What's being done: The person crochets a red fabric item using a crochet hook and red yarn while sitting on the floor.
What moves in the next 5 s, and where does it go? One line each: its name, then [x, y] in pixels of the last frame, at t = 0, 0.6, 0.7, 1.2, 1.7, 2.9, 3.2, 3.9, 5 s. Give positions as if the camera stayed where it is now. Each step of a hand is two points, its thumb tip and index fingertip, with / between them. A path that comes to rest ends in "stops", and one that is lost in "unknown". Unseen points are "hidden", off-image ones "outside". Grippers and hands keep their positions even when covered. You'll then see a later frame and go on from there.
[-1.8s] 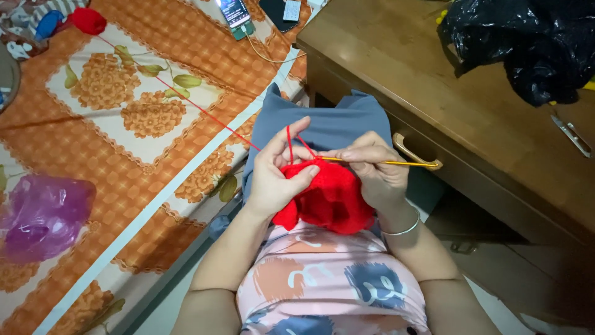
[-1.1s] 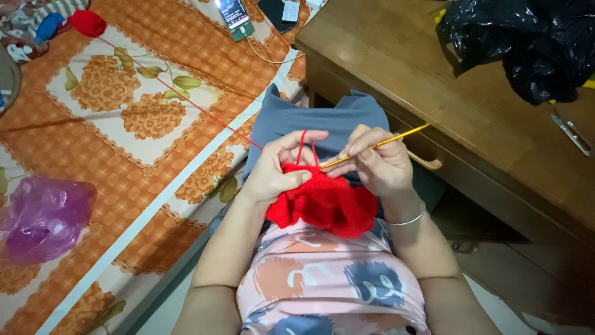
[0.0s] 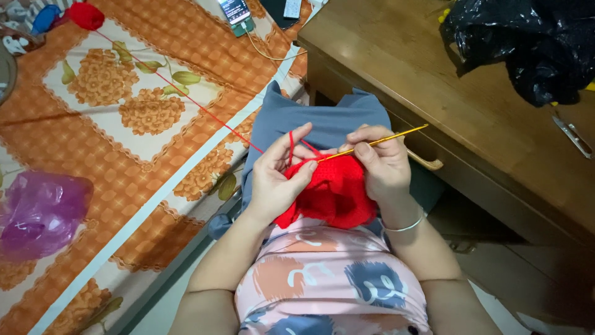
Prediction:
gold crochet hook: [372, 143] [378, 154] [380, 161] [354, 181] [376, 162] [379, 162] [381, 160] [364, 154] [376, 150]
left hand: [316, 165]/[307, 127] [317, 166]/[307, 128] [317, 165]/[307, 128] [321, 162]/[311, 125] [316, 163]/[312, 135] [320, 167]/[304, 119] [315, 174]/[312, 127] [327, 162]/[323, 125] [311, 166]/[310, 130]
right hand: [359, 143]/[352, 139] [354, 151]/[348, 150] [352, 154]/[348, 152] [339, 174]/[327, 176] [360, 158]/[353, 158] [357, 159]/[348, 158] [363, 159]/[351, 159] [338, 152]/[335, 150] [357, 146]/[348, 146]

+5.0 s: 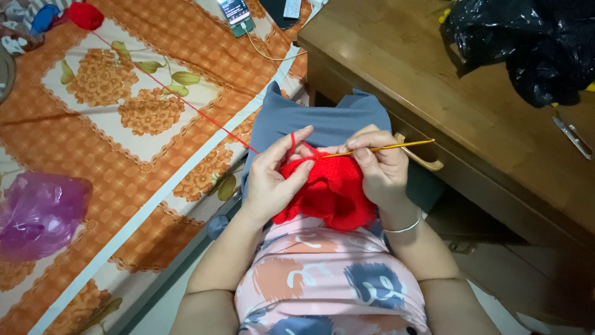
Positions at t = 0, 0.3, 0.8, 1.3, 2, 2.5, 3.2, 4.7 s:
gold crochet hook: [376, 149] [372, 154] [366, 185] [362, 175] [363, 172] [364, 167] [359, 158] [370, 163]
left hand: [311, 165]/[309, 129] [311, 163]/[310, 129] [313, 160]/[306, 126] [306, 153]/[302, 127] [304, 154]/[307, 131] [303, 151]/[308, 132] [311, 154]/[312, 133] [318, 169]/[308, 124]
right hand: [356, 145]/[347, 145] [352, 150]/[342, 150] [332, 163]/[318, 164] [344, 166]/[329, 164] [350, 164]/[335, 163] [352, 160]/[341, 160] [341, 148]/[337, 145] [356, 158]/[345, 157]

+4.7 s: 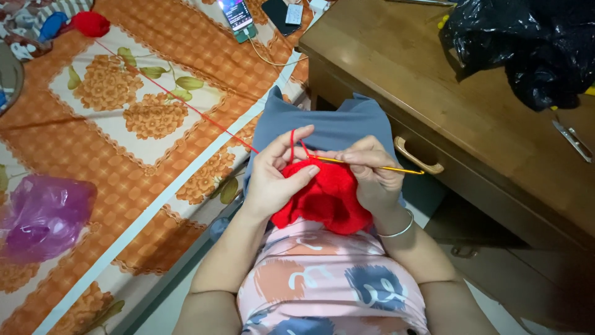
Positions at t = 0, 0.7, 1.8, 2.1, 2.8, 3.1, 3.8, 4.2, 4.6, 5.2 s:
gold crochet hook: [368, 165] [368, 159] [361, 146] [359, 148] [346, 165] [351, 156] [342, 157] [357, 158] [359, 152] [365, 156]
left hand: [317, 171]/[307, 127] [299, 180]/[323, 143] [306, 180]/[309, 155] [283, 181]/[289, 168] [305, 153]/[299, 125] [307, 157]/[299, 127] [302, 165]/[298, 131] [320, 163]/[319, 128] [309, 165]/[307, 127] [307, 167]/[303, 127]
right hand: [354, 160]/[344, 159] [359, 152]/[350, 153] [346, 144]/[344, 141] [345, 144]/[342, 143] [330, 156]/[317, 152] [332, 154]/[325, 152] [347, 159]/[344, 151] [334, 165]/[329, 155] [340, 157]/[337, 153] [344, 160]/[345, 159]

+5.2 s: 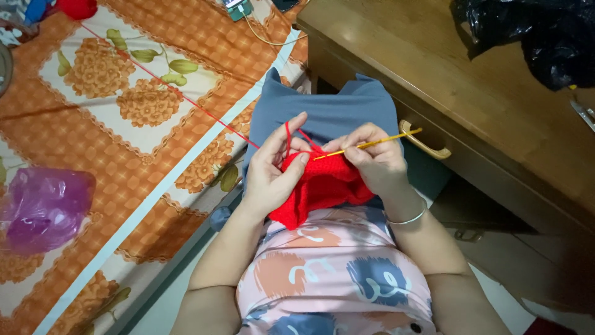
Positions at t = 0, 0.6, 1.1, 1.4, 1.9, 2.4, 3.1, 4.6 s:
gold crochet hook: [367, 144] [370, 148] [377, 148] [377, 166] [366, 142] [367, 141] [378, 151] [368, 170]
right hand: [344, 148]/[346, 148] [345, 152]/[342, 152] [352, 149]/[350, 149] [343, 158]/[342, 155] [346, 144]/[346, 142] [345, 143]/[345, 144] [347, 150]/[342, 151] [332, 152]/[325, 146]

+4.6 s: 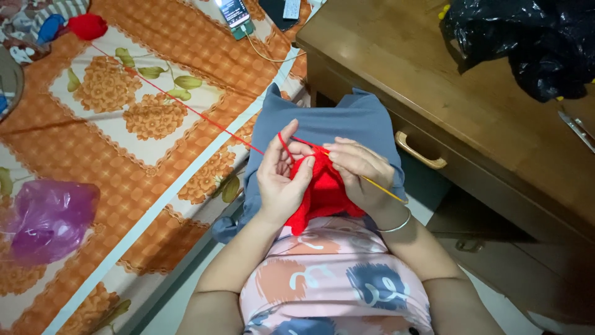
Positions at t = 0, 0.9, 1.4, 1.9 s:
gold crochet hook: [365, 178] [369, 182] [372, 171] [362, 154]
left hand: [313, 159]/[292, 123] [310, 161]/[302, 129] [310, 159]/[305, 129] [321, 162]/[321, 148]
right hand: [331, 161]/[324, 155] [344, 171]/[330, 171] [349, 165]/[338, 168] [344, 153]/[341, 145]

